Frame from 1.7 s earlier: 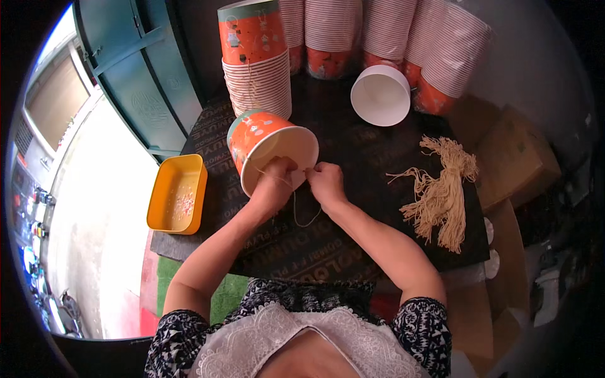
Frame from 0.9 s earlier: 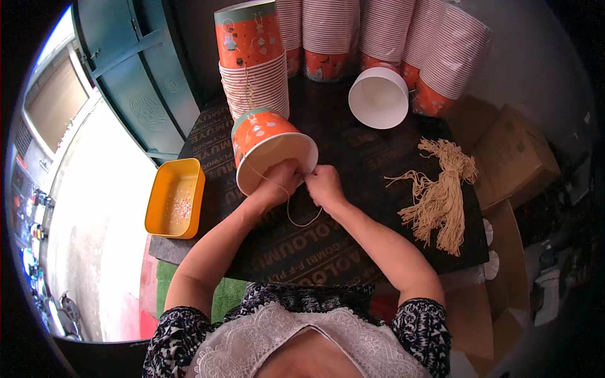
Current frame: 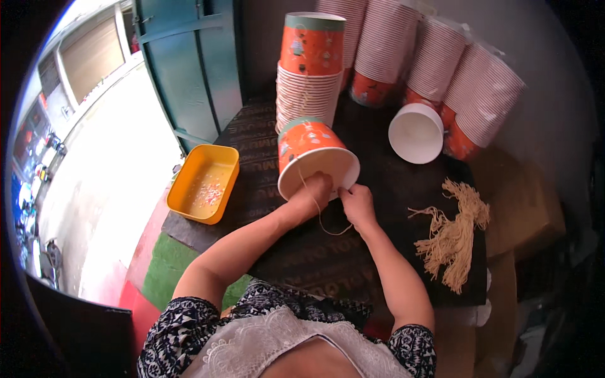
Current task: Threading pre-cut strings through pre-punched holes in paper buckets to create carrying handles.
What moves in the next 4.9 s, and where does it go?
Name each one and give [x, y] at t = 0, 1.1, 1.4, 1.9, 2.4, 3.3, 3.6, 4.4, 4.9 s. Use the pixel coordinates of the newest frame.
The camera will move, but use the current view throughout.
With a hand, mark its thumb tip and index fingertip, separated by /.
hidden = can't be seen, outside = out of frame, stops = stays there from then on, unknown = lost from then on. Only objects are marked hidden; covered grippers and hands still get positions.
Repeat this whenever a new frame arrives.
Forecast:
beige handle string: [321, 223] [333, 223] [334, 224] [328, 224] [322, 226] [337, 214] [342, 212] [326, 215] [331, 213]
left hand: [329, 191]/[326, 189] [341, 192]/[340, 190] [338, 195]/[337, 193] [343, 194]/[338, 192] [343, 191]/[338, 187] [343, 195]/[337, 195] [341, 200]/[340, 199] [343, 199]/[340, 198] [343, 195]/[342, 195]
right hand: [340, 187]/[342, 193] [345, 189]/[344, 193] [345, 188]/[345, 195] [346, 186]/[345, 193] [345, 193]/[346, 199] [342, 205]/[347, 207] [348, 196]/[349, 198] [345, 198]/[342, 194] [346, 197]/[342, 186]

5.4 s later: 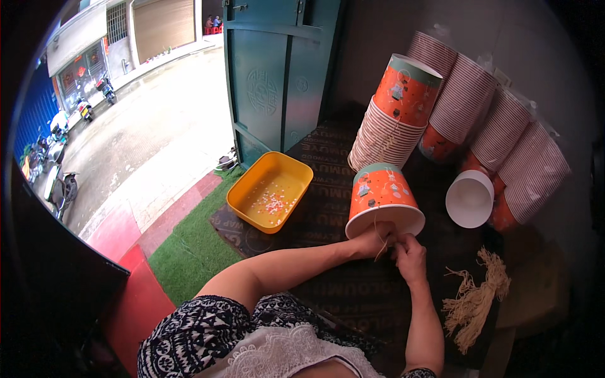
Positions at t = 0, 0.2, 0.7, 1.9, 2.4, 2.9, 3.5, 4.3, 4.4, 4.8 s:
right hand: [397, 244]/[397, 239] [397, 245]/[398, 239] [398, 244]/[400, 241] [397, 250]/[400, 247] [395, 247]/[396, 240] [401, 241]/[401, 235] [396, 241]/[400, 226] [398, 238]/[394, 231] stops

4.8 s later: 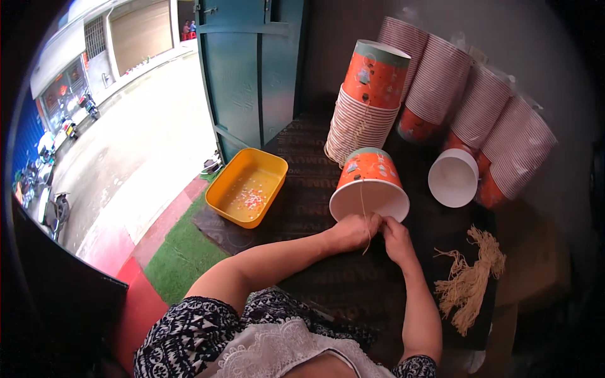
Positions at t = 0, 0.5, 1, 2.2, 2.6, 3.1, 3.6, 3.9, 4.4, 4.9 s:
orange patterned paper bucket: [370, 186] [371, 186] [370, 186] [361, 186] [361, 185] [359, 188] [359, 187] [360, 189] [350, 187] [357, 188]
beige handle string: [368, 245] [367, 243] [373, 231] hidden hidden hidden hidden hidden hidden hidden
left hand: [372, 229]/[372, 222] [372, 230]/[371, 224] [371, 228]/[367, 224] [377, 224]/[372, 219] [381, 221]/[379, 220] [377, 221]/[372, 222] [372, 230]/[374, 227] [373, 230]/[375, 231] [369, 223]/[369, 220] [366, 226]/[369, 223]
right hand: [384, 225]/[379, 218] [384, 227]/[381, 223] [384, 226]/[384, 224] [386, 230]/[382, 215] [386, 236]/[380, 219] [381, 236]/[377, 218] [379, 230]/[377, 218] [380, 229]/[378, 216] [398, 217]/[398, 213] [373, 225]/[377, 216]

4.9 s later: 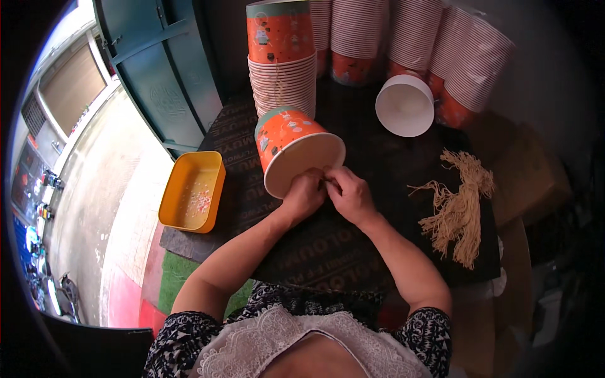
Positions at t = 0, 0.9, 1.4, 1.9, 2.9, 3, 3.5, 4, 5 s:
beige handle string: hidden [351, 166] [338, 170] [339, 166] [335, 163] [335, 163] hidden hidden hidden
left hand: [324, 186]/[327, 182] [322, 177]/[322, 182] stops
right hand: [329, 183]/[329, 173] [370, 164]/[359, 166] [345, 176]/[342, 166] [356, 178]/[350, 161] [344, 181]/[342, 177] [345, 179]/[340, 174] [340, 177]/[335, 171] [334, 177]/[326, 168] [336, 177]/[332, 173]

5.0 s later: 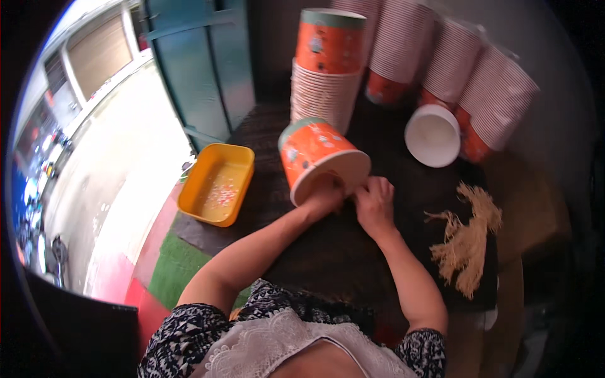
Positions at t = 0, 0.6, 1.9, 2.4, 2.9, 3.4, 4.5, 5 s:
orange patterned paper bucket: [322, 161] [337, 157] [350, 163] [353, 163] [350, 161] [340, 163] stops
beige handle string: hidden hidden [381, 224] [371, 211] [366, 212] [353, 197] [350, 215] [351, 215]
left hand: [346, 190]/[345, 192] [353, 195]/[352, 196] [358, 204]/[360, 202] [371, 208]/[370, 208] [370, 202]/[372, 196] [360, 194]/[360, 197] [349, 196]/[353, 198] [348, 203]/[346, 201]
right hand: [360, 195]/[358, 190] [366, 202]/[361, 195] [396, 209]/[390, 219] [379, 198]/[379, 193] [373, 198]/[369, 186] [364, 202]/[367, 193] [359, 204]/[362, 203] [359, 204]/[361, 203]

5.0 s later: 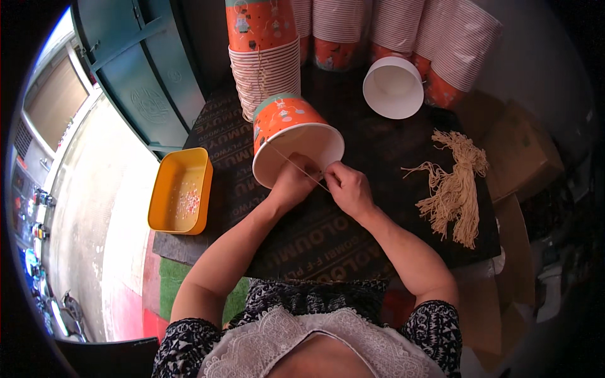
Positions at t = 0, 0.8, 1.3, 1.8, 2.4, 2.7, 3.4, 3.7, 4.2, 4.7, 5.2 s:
orange patterned paper bucket: [296, 141] [298, 141] [297, 141] [296, 141] [297, 141] [299, 140] [295, 140] [295, 141] [299, 137] [323, 123] [283, 126]
beige handle string: [323, 187] [324, 187] [322, 189] [322, 190] [326, 191] [326, 195] [327, 188] [326, 190] [330, 186] [336, 185] [306, 215]
left hand: [318, 176]/[315, 173] [317, 180]/[314, 177] [318, 180]/[315, 176] [318, 179]/[315, 175] [318, 177]/[316, 174] [321, 178]/[318, 176] [316, 174]/[314, 176] [314, 172]/[311, 176] [320, 171]/[313, 174] [313, 197]/[314, 179] [216, 136]/[243, 120]
right hand: [328, 174]/[330, 172] [329, 174]/[332, 170] [328, 176]/[329, 171] [328, 177]/[328, 172] [328, 175]/[328, 174] [329, 174]/[329, 173] [331, 172]/[334, 172] [334, 174]/[335, 172] [333, 169]/[338, 173] [350, 150]/[344, 162] [333, 146]/[332, 164]

